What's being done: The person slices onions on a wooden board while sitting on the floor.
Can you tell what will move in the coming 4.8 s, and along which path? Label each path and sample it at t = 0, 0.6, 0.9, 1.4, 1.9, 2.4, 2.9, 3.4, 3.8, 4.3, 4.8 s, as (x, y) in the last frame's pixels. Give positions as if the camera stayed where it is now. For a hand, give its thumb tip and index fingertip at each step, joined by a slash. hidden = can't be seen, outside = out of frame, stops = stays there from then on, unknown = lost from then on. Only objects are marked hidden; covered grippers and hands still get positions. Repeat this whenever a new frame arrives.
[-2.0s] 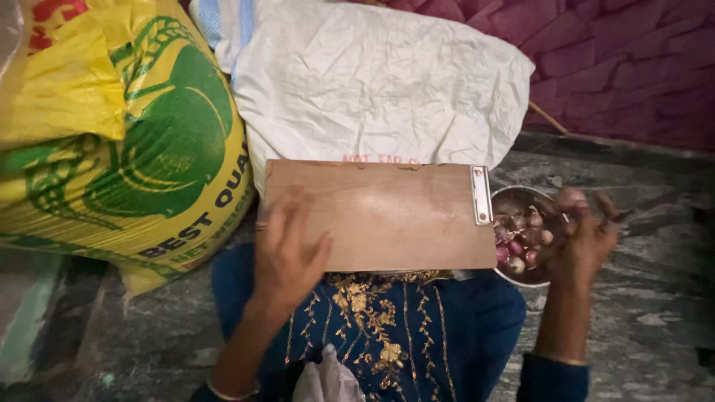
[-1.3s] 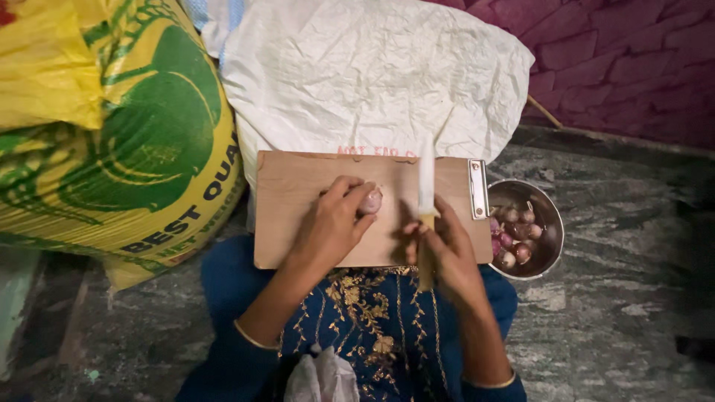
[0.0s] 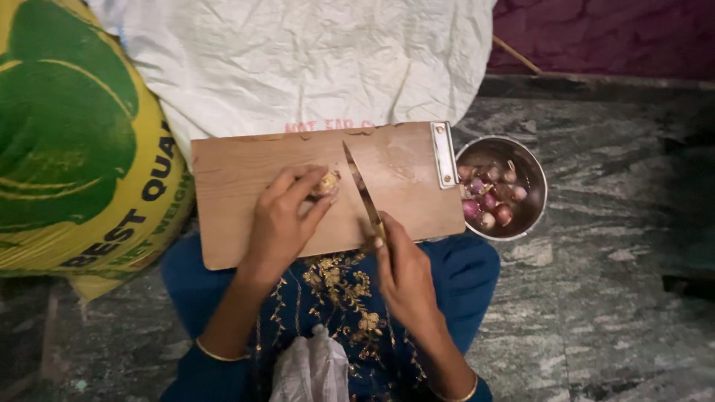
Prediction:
yellow-handled knife: (370, 208) (354, 219) (345, 200) (345, 208) (350, 213) (358, 218) (391, 214) (367, 152) (383, 138) (379, 154) (352, 203)
small red onion: (326, 183) (323, 186) (323, 186) (323, 190) (325, 187) (324, 188) (324, 191) (329, 198) (334, 200) (319, 190) (315, 181)
left hand: (329, 198)/(324, 171) (329, 198)/(325, 171) (328, 198)/(326, 172) (328, 200)/(325, 174) (327, 200)/(325, 172) (325, 200)/(322, 174) (325, 208)/(318, 173) (336, 214)/(327, 179) (342, 215)/(334, 181) (324, 204)/(320, 164) (320, 197)/(308, 165)
right hand: (378, 242)/(379, 217) (367, 272)/(362, 223) (363, 256)/(354, 204) (363, 266)/(356, 212) (365, 267)/(358, 215) (375, 268)/(370, 218) (393, 246)/(396, 212) (353, 193)/(354, 188) (374, 177)/(378, 174) (372, 188)/(385, 175) (366, 243)/(363, 202)

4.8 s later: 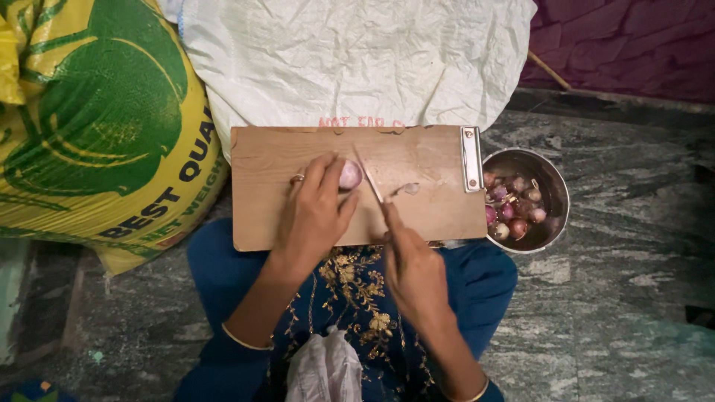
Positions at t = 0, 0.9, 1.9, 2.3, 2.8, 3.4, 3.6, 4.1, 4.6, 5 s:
yellow-handled knife: (380, 200) (367, 213) (371, 218) (364, 210) (359, 198) (416, 193) (408, 159) (447, 145) (443, 154) (424, 178)
small red onion: (347, 175) (346, 179) (344, 183) (346, 184) (348, 186) (345, 181) (361, 196) (351, 193) (349, 182) (359, 183)
left hand: (350, 191)/(343, 160) (348, 192)/(350, 163) (346, 196)/(343, 167) (348, 196)/(347, 170) (348, 198)/(349, 172) (347, 198)/(344, 164) (357, 215)/(356, 176) (339, 191)/(349, 170) (342, 183)/(348, 161) (358, 196)/(354, 159)
right hand: (390, 239)/(391, 199) (374, 262)/(374, 213) (381, 265)/(380, 220) (373, 265)/(370, 213) (370, 252)/(366, 201) (401, 226)/(407, 201) (387, 197)/(394, 180) (415, 180)/(427, 161) (432, 179)/(440, 170) (413, 198)/(408, 186)

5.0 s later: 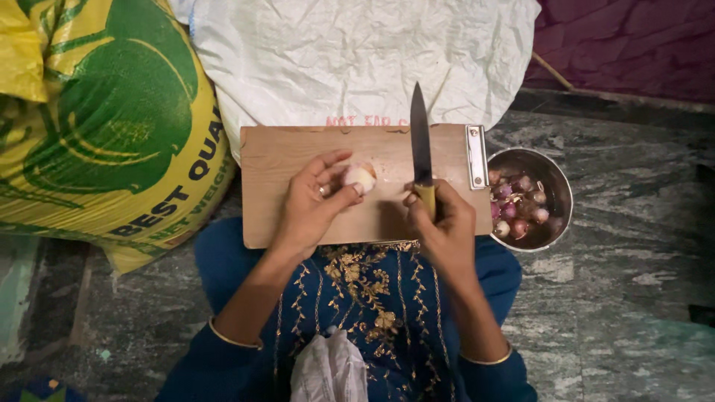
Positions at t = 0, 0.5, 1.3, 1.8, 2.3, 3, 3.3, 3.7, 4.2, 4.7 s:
yellow-handled knife: (422, 173) (391, 172) (375, 164) (371, 170) (379, 163) (384, 158) (379, 160) (399, 132) (393, 140) (394, 143)
small red onion: (359, 180) (364, 186) (364, 191) (371, 195) (365, 191) (362, 177) (355, 161) (353, 163) (355, 163) (362, 169)
left hand: (358, 192)/(353, 156) (366, 198)/(362, 168) (368, 198)/(367, 172) (368, 196)/(372, 181) (360, 189)/(371, 172) (354, 168)/(362, 160) (342, 153)/(353, 147) (351, 159)/(362, 149) (353, 152)/(362, 151) (358, 158)/(366, 149)
right hand: (411, 192)/(406, 181) (385, 194)/(386, 176) (379, 199)/(386, 179) (384, 204)/(384, 189) (384, 204)/(387, 178) (379, 193)/(391, 178) (376, 191)/(382, 181) (390, 171)/(389, 151) (383, 178)/(384, 165) (381, 177)/(381, 157)

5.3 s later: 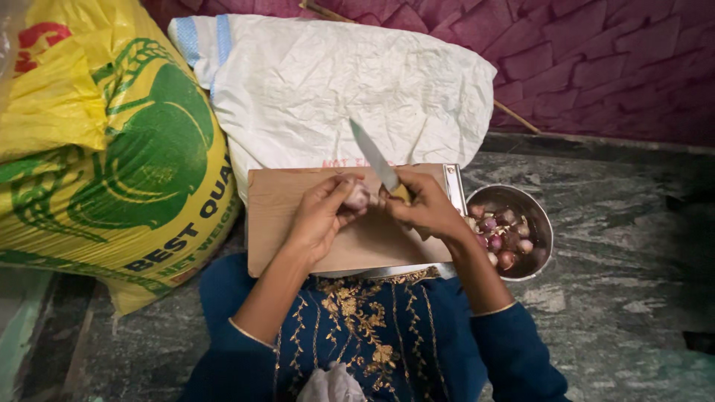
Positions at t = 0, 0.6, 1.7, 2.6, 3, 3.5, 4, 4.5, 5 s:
yellow-handled knife: (387, 176) (393, 177) (382, 184) (392, 185) (384, 188) (434, 158) (440, 171) (364, 190) (373, 206)
small red onion: (355, 197) (345, 193) (357, 199) (366, 207) (368, 208) (350, 196) (356, 208) (353, 203) (352, 205)
left hand: (349, 183)/(361, 183) (339, 176)/(348, 182) (355, 197)/(356, 186) (361, 223)/(369, 187) (361, 218)/(372, 192) (347, 201)/(346, 182) (357, 206)/(351, 188) (355, 218)/(349, 187) (356, 219)/(349, 191)
right hand: (382, 209)/(380, 203) (383, 206)/(382, 202) (372, 207)/(379, 190) (378, 228)/(377, 193) (377, 231)/(378, 201) (417, 186)/(417, 171) (432, 199)/(440, 186) (371, 213)/(369, 187) (400, 215)/(402, 177)

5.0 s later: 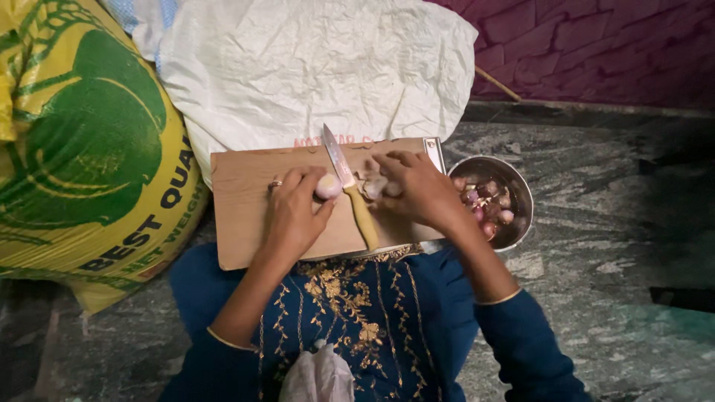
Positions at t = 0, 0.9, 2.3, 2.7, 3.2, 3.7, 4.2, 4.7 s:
yellow-handled knife: (350, 186) (350, 186) (351, 185) (355, 209) (356, 217) stops
onion peel scraps: (382, 185) (488, 157) hidden hidden hidden hidden hidden hidden
right hand: (379, 195)/(380, 154) (483, 168)/(482, 149) (357, 212)/(373, 178) (371, 247)/(373, 203) (370, 267)/(368, 216) stops

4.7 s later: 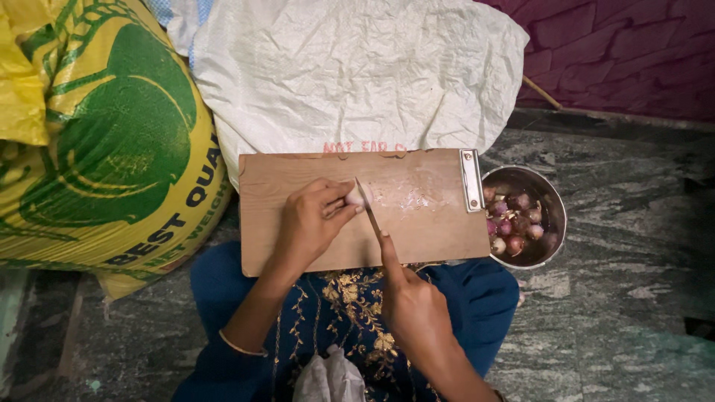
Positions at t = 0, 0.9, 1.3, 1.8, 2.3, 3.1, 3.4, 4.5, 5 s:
yellow-handled knife: (379, 234) (374, 235) (398, 231) (401, 228) (389, 233) (385, 232) (380, 227) (373, 205) (378, 205)
right hand: (391, 286)/(391, 235) (389, 285)/(386, 234) (407, 268)/(409, 226) (410, 262)/(413, 221) (397, 268)/(399, 228) (397, 276)/(396, 229) (394, 270)/(393, 225) (387, 235)/(382, 202) (373, 268)/(379, 240)

